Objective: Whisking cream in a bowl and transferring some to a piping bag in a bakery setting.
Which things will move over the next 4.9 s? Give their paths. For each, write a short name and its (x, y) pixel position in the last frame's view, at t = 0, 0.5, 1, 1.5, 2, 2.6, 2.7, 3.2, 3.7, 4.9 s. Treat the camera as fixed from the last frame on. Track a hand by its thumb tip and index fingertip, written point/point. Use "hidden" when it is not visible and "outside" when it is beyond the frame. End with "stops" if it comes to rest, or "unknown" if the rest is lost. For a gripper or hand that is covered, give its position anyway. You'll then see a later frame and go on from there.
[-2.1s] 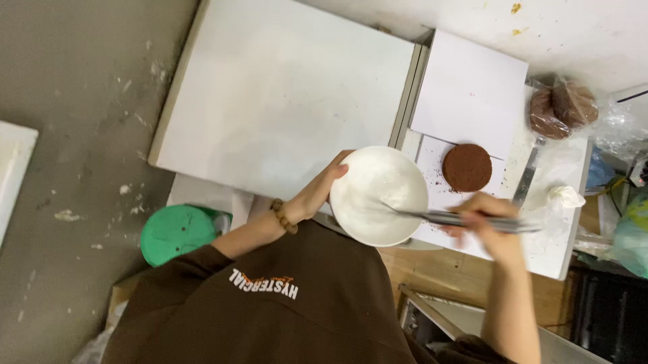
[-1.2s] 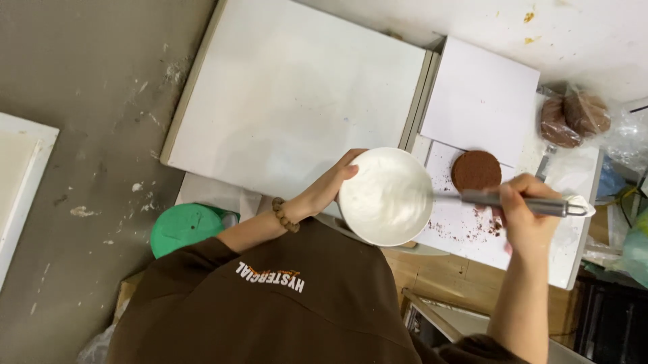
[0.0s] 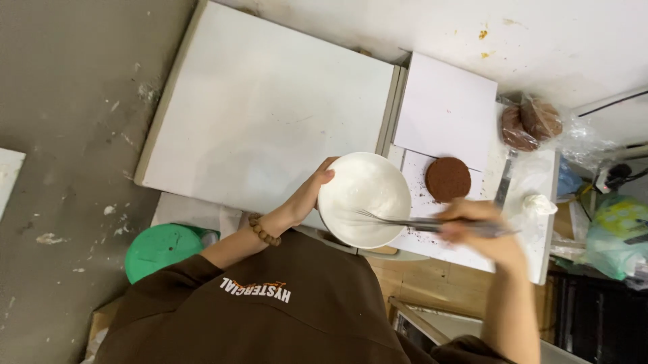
white bowl: (364, 200) (377, 210) (388, 212) (387, 205) (381, 207) (373, 202) (376, 203) (391, 204) (411, 213) (402, 187)
metal whisk: (425, 224) (469, 213) (462, 211) (439, 228) (478, 208) (436, 235) (444, 204) (459, 231) (507, 247) (475, 222)
left hand: (332, 171)/(348, 162) (342, 176)/(355, 160) (341, 175)/(353, 163) (338, 171)/(353, 163) (339, 174)/(353, 161) (336, 167)/(351, 157) (339, 170)/(352, 158) (343, 169)/(358, 160) (345, 171)/(357, 157) (356, 166)/(360, 150)
right hand: (445, 230)/(441, 230) (480, 196)/(478, 210) (450, 211)/(445, 209) (444, 237)/(435, 233) (480, 198)/(472, 208) (448, 243)/(436, 238) (447, 215)/(439, 208) (437, 237)/(423, 220) (444, 225)/(427, 209) (502, 218)/(490, 219)

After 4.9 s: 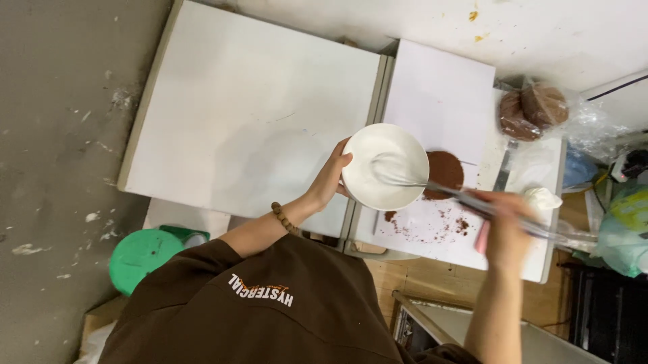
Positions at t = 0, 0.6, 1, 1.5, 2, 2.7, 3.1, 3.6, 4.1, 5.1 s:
white bowl: (385, 167) (458, 127) (479, 103) stops
metal whisk: (461, 197) (503, 145) (511, 121) stops
white chest freezer lid: (255, 119) (255, 119) (255, 119) (246, 97) outside (348, 49) stops
clear piping bag with metal tip: hidden hidden hidden hidden hidden (353, 124) outside (441, 361) outside (419, 257)
left hand: (349, 155)/(353, 139) (403, 127)/(403, 116) (392, 123)/(377, 125) (295, 241)/(290, 224) (424, 59)/(432, 10) (334, 144)/(327, 132) (421, 224)/(422, 198) (465, 217)/(461, 216) (459, 237)/(460, 229) (450, 212)/(450, 206)
right hand: (500, 199)/(488, 201) (482, 143)/(474, 145) (479, 138)/(467, 134) (514, 145)/(499, 141) (497, 170)/(489, 165) (429, 228)/(420, 221) (366, 186)/(364, 166) (421, 158)/(419, 146) (444, 164)/(431, 127) (420, 114)/(409, 99)

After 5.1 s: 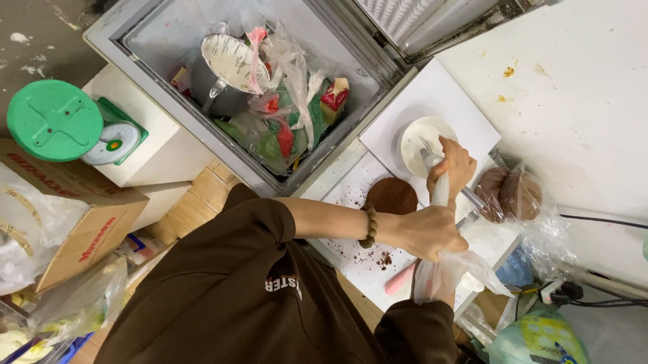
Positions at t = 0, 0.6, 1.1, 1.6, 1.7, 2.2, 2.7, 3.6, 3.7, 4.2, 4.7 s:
white bowl: (426, 145) (426, 145) (426, 145) (426, 145) (426, 145) (426, 145) (439, 127) (464, 165) (475, 179) (456, 209) (442, 230)
metal whisk: (464, 190) (464, 190) (464, 190) (464, 190) (464, 190) (464, 190) (570, 89) (555, 183) (569, 206) (489, 253) (467, 313)
white chest freezer lid: (440, 18) (440, 18) (440, 18) (384, 47) (373, 52) (266, 58) (320, 42) stops
clear piping bag with metal tip: (441, 207) (443, 208) (590, 186) (477, 127) (454, 134) stops
left hand: (437, 251)/(440, 245) (450, 259)/(447, 255) (546, 198)/(647, 141) unknown
right hand: (445, 153)/(440, 137) (448, 150)/(443, 136) (537, 163)/(546, 159) (461, 187)/(476, 190) (464, 178)/(476, 186) (445, 213)/(443, 215) (467, 143)/(464, 146) (460, 191)/(456, 198) (469, 208)/(466, 213) (485, 271)/(476, 274) (501, 352)/(484, 345)

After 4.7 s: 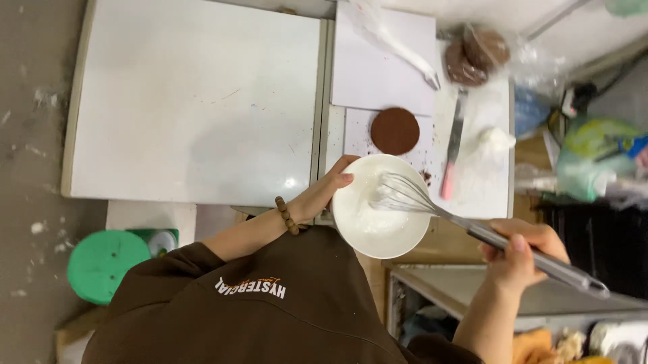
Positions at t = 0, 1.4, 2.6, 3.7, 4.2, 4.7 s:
white bowl: (382, 206) outside outside outside outside outside
metal whisk: (474, 229) outside outside outside outside outside
left hand: (351, 173)/(365, 162) (504, 361)/(499, 353) (567, 336)/(551, 340) (569, 327)/(552, 330) stops
right hand: (525, 238)/(511, 237) outside outside outside outside outside

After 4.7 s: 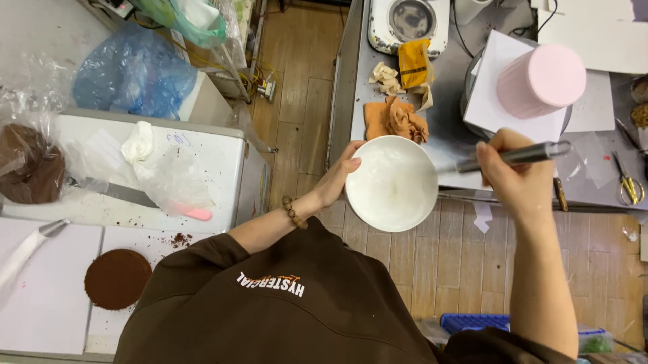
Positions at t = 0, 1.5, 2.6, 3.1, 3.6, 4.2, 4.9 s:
white bowl: (392, 184) (388, 189) (385, 187) (379, 182) (379, 187) (370, 187) (377, 186)
metal whisk: (468, 166) (458, 180) (429, 207) (411, 227) (468, 207) (453, 200) (425, 201)
left hand: (358, 160)/(370, 148) (357, 160)/(371, 151) (354, 160)/(368, 152) (347, 164)/(356, 148) (349, 161)/(363, 154) (341, 162)/(352, 154) (345, 161)/(359, 154)
right hand: (459, 162)/(469, 178) (450, 169)/(453, 174) (444, 192)/(451, 196) (432, 218)/(434, 220) (465, 199)/(466, 212) (451, 198)/(445, 201) (443, 196)/(442, 199)

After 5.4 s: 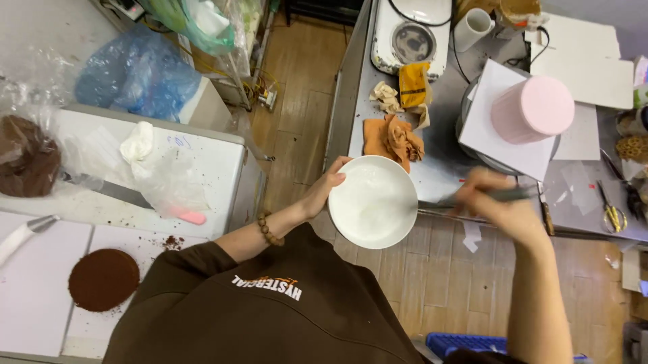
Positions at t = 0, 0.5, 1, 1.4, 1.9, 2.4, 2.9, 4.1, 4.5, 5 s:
white bowl: (373, 201) (374, 200) (370, 193) (370, 197) (368, 189) (368, 197) (371, 202) (364, 173) (378, 161) (384, 153)
metal whisk: (458, 202) (433, 205) (439, 235) (455, 218) (457, 198) (443, 196) (447, 191) (380, 202) (407, 185) (407, 182)
left hand: (343, 173)/(358, 167) (341, 170)/(357, 161) (338, 174)/(350, 159) (341, 173)/(355, 164) (339, 168)/(353, 159) (342, 169)/(357, 165) (344, 170)/(360, 168) (339, 166)/(341, 158) (357, 159)/(353, 150) (384, 186)/(360, 139)
right hand: (446, 208)/(449, 210) (428, 220)/(425, 224) (424, 228)/(427, 236) (443, 208)/(448, 220) (449, 206)/(443, 204) (434, 199)/(436, 203) (439, 198)/(432, 199) (370, 220)/(381, 203) (403, 194)/(409, 183) (409, 187)/(407, 178)

